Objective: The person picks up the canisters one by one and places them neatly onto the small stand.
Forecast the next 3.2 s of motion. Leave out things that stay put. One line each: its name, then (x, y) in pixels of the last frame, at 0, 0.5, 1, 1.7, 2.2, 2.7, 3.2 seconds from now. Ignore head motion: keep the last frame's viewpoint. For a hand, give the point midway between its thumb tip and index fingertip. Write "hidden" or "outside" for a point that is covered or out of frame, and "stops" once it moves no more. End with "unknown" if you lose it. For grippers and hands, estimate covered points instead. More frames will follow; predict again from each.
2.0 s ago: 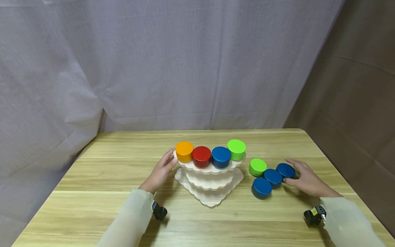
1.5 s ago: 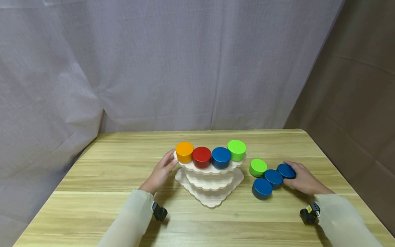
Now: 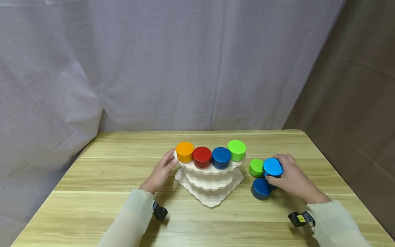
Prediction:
blue round canister: (273, 169) (259, 174) (248, 177) (241, 176) (237, 175) (232, 174) (230, 174)
right hand: (276, 167) (262, 171) (251, 175) (244, 173) stops

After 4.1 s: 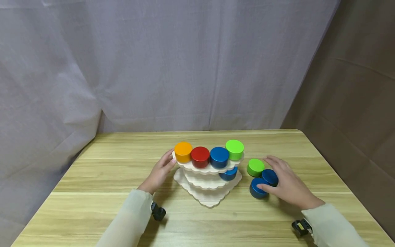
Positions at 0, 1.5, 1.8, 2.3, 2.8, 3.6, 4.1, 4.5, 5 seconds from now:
blue round canister: (270, 178) (270, 178) (271, 177) (275, 173) (271, 173) (249, 181) (232, 186) (222, 188) (213, 187)
right hand: (266, 171) (273, 176) (273, 177) (277, 172) (273, 172) (251, 179) (234, 185) (225, 186) (217, 186)

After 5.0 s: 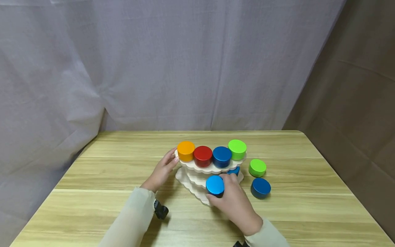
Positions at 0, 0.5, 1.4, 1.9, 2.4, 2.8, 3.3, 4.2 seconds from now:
blue round canister: (215, 186) (213, 184) (205, 178) stops
right hand: (219, 185) (218, 182) (218, 180) (224, 180) (243, 182) (256, 182) (264, 183) (264, 186)

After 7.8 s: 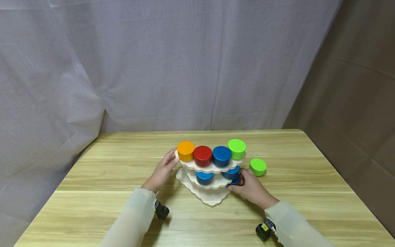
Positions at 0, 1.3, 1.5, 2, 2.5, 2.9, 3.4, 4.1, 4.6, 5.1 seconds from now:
green round canister: (258, 167) (258, 167) (258, 167) (258, 167) (258, 166) (258, 166) (260, 168) (255, 179) (243, 192) (226, 201)
right hand: (238, 179) (261, 167) (264, 166) (266, 164) (261, 165) (261, 165) (264, 168) (259, 177) (246, 191) (229, 201)

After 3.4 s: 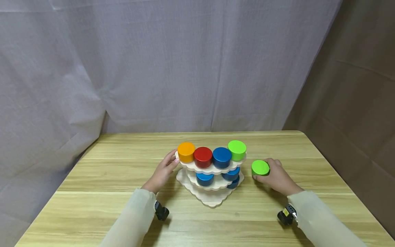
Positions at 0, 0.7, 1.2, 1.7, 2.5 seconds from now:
green round canister: (260, 169) (255, 180) (243, 193) (226, 202) (220, 201)
right hand: (264, 169) (259, 179) (246, 192) (229, 202) (223, 202)

